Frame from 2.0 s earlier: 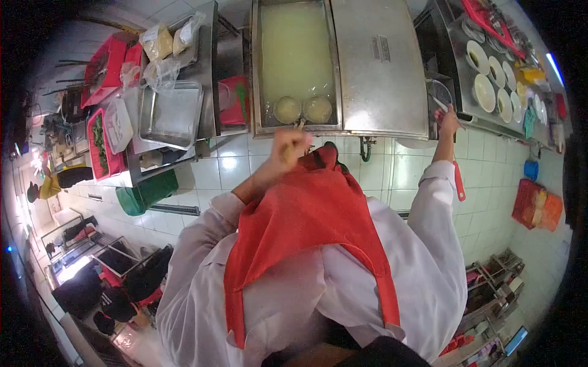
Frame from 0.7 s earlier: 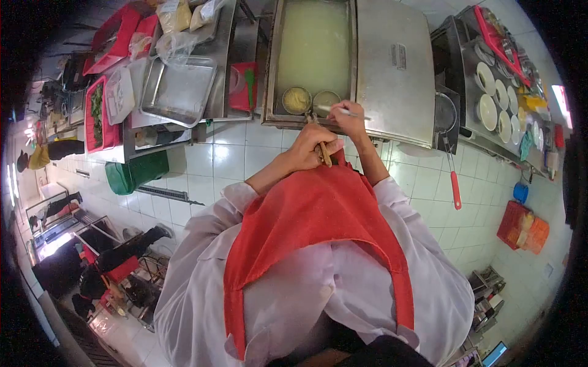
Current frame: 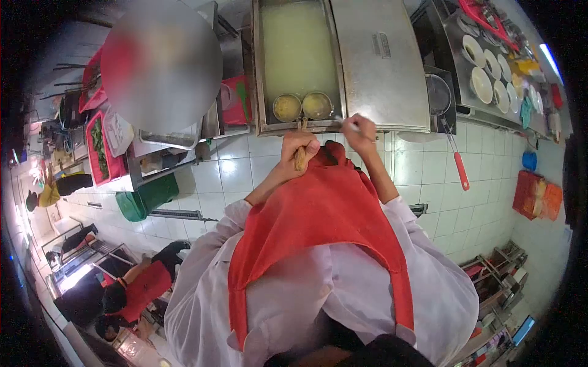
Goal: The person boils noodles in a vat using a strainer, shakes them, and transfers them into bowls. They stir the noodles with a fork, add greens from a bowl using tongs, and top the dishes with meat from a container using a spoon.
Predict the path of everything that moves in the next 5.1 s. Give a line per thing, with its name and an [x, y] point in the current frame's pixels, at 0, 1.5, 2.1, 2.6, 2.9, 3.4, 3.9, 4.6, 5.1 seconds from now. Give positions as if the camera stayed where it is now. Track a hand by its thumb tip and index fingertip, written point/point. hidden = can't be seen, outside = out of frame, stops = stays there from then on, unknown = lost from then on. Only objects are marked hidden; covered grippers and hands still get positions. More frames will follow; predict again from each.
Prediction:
wooden-handled noodle strainer basket: [287, 108] [320, 108] [313, 106] [284, 105] [270, 103] [268, 103] [275, 80] [259, 98] [268, 100]
wooden-handled noodle strainer basket: [317, 106] [356, 110] [354, 102] [320, 103] [310, 93] [309, 95] [336, 72] [302, 84] [309, 83]
metal tongs: [348, 124] [433, 126] [437, 120] stops
portion of yellow noodles: [286, 108] [308, 109] [295, 107] [284, 106] [278, 100] [274, 103] [276, 79] [271, 90] [281, 93]
portion of yellow noodles: [316, 106] [356, 111] [353, 103] [321, 105] [313, 96] [310, 100] [336, 78] [306, 86] [315, 87]
left hand: [321, 141]/[307, 148] [285, 92]/[284, 104] [326, 105]/[314, 123] [363, 183]/[362, 175] [373, 202]/[346, 194] [360, 200]/[342, 195] [367, 225]/[334, 205] [357, 198]/[350, 188] [368, 211]/[353, 201]
right hand: [344, 123]/[344, 124] [446, 135]/[435, 132] [317, 107]/[299, 119] [313, 126]/[312, 119] [310, 120]/[309, 113] [302, 127]/[302, 125] [292, 101]/[301, 101] [303, 100]/[301, 98] [310, 103]/[314, 106]

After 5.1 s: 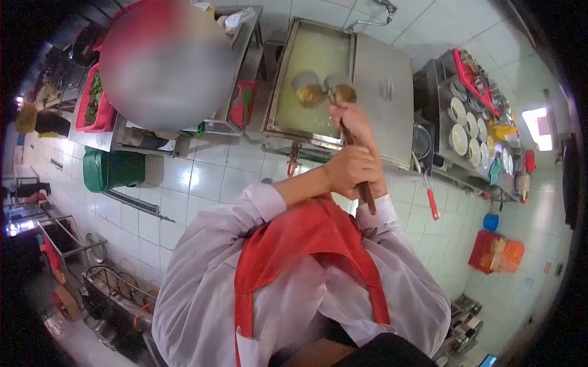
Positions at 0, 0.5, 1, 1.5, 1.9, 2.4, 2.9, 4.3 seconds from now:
wooden-handled noodle strainer basket: [308, 89] [342, 106] [320, 98] [456, 91] [493, 114] [490, 111] [486, 103] [86, 120]
wooden-handled noodle strainer basket: [340, 90] [357, 93] [385, 97] [495, 116] [501, 123] [498, 123] [499, 127] [98, 88]
portion of yellow noodles: [310, 94] [317, 109] [301, 104] [430, 89] [467, 111] [461, 111] stops
portion of yellow noodles: [344, 95] [345, 97] [356, 99] [468, 113] [484, 124] [481, 122] [476, 124] hidden
left hand: [375, 195]/[365, 182] [342, 127]/[335, 120] [313, 112]/[318, 111] [443, 103]/[437, 106] [470, 119]/[465, 119] [469, 115]/[465, 113] [460, 108]/[455, 105] [134, 94]/[130, 95]
right hand: [331, 109]/[333, 112] [339, 123]/[335, 118] [371, 122]/[362, 119] [476, 139]/[474, 142] [477, 136]/[478, 136] [473, 131]/[474, 131] [474, 126]/[474, 128] [163, 111]/[160, 104]

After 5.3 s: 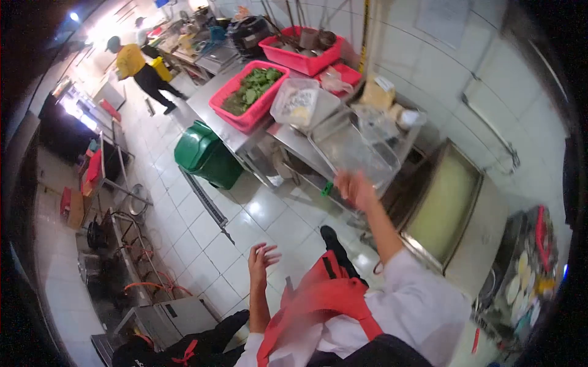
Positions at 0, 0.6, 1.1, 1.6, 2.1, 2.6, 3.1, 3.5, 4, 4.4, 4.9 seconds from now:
metal fork: hidden hidden hidden hidden [525, 241] [531, 269] [537, 298] hidden hidden hidden hidden
white mixing bowl: [513, 290] [513, 290] [513, 290] [513, 290] [514, 261] [521, 261] [532, 294] [527, 322] hidden hidden hidden
portion of yellow noodles: [521, 265] [521, 265] [521, 265] [521, 265] [518, 264] [526, 265] [537, 297] hidden hidden hidden hidden
left hand: [261, 247]/[266, 244] [382, 306]/[383, 304] [465, 366]/[473, 358] [513, 298]/[511, 295] [518, 258]/[511, 258] [526, 255]/[522, 253] [541, 284]/[535, 287] unknown
right hand: [363, 168]/[340, 171] [416, 324]/[413, 319] outside [519, 309]/[519, 307] [528, 248]/[528, 248] [535, 273]/[535, 272] [540, 300]/[541, 299] unknown

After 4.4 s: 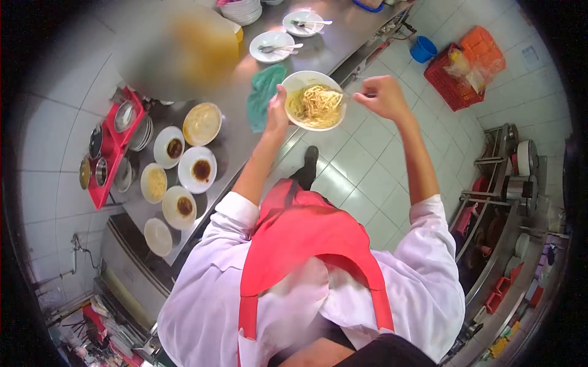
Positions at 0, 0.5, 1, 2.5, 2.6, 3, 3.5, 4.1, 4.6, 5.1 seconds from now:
metal fork: [351, 95] [389, 34] [385, 11] [409, 3] outside outside [332, 1] outside outside outside
white mixing bowl: [312, 101] [347, 36] [370, 17] [377, 16] [374, 5] [338, 6] [316, 12] [296, 13] [277, 6] [279, 5]
portion of yellow noodles: [318, 105] [345, 40] [365, 19] [381, 20] [370, 19] [333, 19] [312, 21] [295, 23] [280, 5] [279, 15]
left hand: [278, 83]/[295, 86] [321, 18]/[333, 29] [345, 0]/[350, 10] [361, 20]/[355, 12] outside/[361, 5] outside/[322, 5] [286, 5]/[296, 13] [263, 10]/[277, 15] [245, 7]/[260, 10] [248, 5]/[260, 10]
right hand: [358, 96]/[368, 96] [397, 35]/[406, 35] [389, 10]/[395, 11] [412, 3]/[418, 4] [410, 0]/[416, 2] outside outside outside outside outside

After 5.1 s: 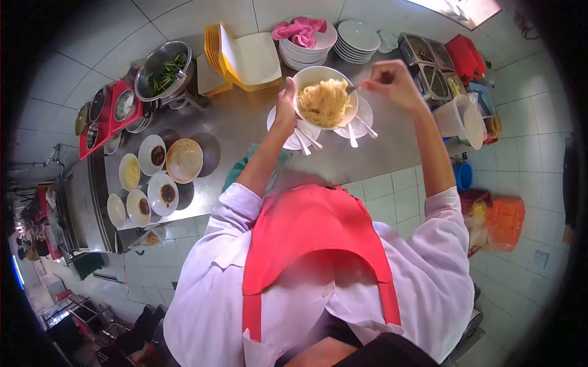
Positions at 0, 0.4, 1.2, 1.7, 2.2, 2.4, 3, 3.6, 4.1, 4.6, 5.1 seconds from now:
metal fork: [358, 87] [407, 34] [376, 87] [370, 105] [369, 109] [373, 110] [211, 133] [135, 156] [123, 151] [146, 144] [243, 116]
white mixing bowl: [324, 99] [335, 88] [330, 89] [339, 89] [341, 80] [303, 76] [100, 190] [118, 172] [112, 173] stops
white mixing bowl: [130, 172] [130, 172] [130, 172] [130, 172] [130, 172] [130, 172] [130, 172] [135, 171] [129, 174] [161, 154] [237, 119]
portion of yellow noodles: [323, 102] [354, 65] [341, 110] [343, 114] stops
portion of yellow noodles: [132, 172] [132, 172] [132, 172] [132, 172] [132, 172] [132, 172] [132, 172] [137, 173] [130, 176] [148, 161] [227, 125]
left hand: [286, 78]/[305, 83] [302, 69]/[319, 74] [338, 82]/[326, 72] [349, 82]/[334, 68] [348, 79]/[331, 59] [297, 69]/[284, 62] [90, 204]/[97, 202] [105, 181]/[107, 181] [108, 180]/[112, 188] [136, 151]/[151, 144] [204, 107]/[226, 108]
right hand: [363, 85]/[380, 90] [414, 32]/[431, 43] [380, 89]/[386, 90] [371, 105]/[376, 105] [370, 110]/[375, 111] [378, 109]/[385, 111] [207, 133]/[217, 133] [137, 160]/[137, 156] [133, 160]/[133, 157] [150, 140]/[161, 137] [246, 124]/[251, 119]

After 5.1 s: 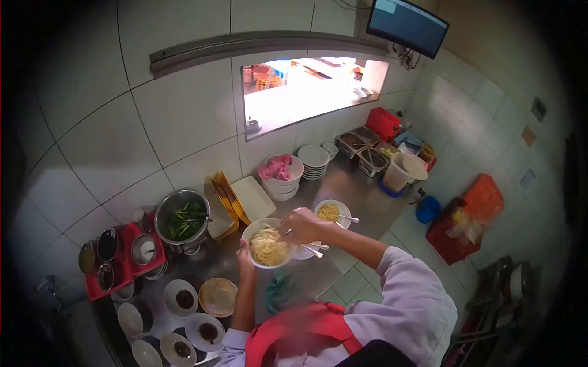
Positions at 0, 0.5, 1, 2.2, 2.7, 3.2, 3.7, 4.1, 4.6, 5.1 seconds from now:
metal fork: [284, 234] [311, 211] [312, 212] [305, 216] [316, 204] [320, 182] [307, 214] [311, 177] [302, 190] [305, 196]
white mixing bowl: [269, 243] [285, 229] [296, 223] [293, 225] [291, 232] [291, 227] [297, 226] [293, 226] [286, 225] [286, 228]
portion of yellow noodles: [268, 247] [290, 234] [296, 223] [292, 226] [296, 229] [296, 215] [298, 231] [294, 212] [285, 226] [289, 224]
left hand: [240, 240]/[253, 240] [260, 229]/[270, 227] [268, 220]/[278, 220] [265, 222]/[275, 222] [266, 227]/[281, 228] [262, 224]/[276, 222] [269, 221]/[282, 220] [265, 221]/[276, 219] [257, 221]/[269, 219] [259, 223]/[269, 223]
right hand: [289, 237]/[290, 234] [322, 206]/[323, 203] [313, 210]/[317, 206] [306, 216]/[312, 212] [324, 201]/[329, 196] [325, 181]/[333, 179] [308, 212]/[314, 208] [313, 177]/[322, 174] [308, 183]/[313, 178] [306, 197]/[313, 194]

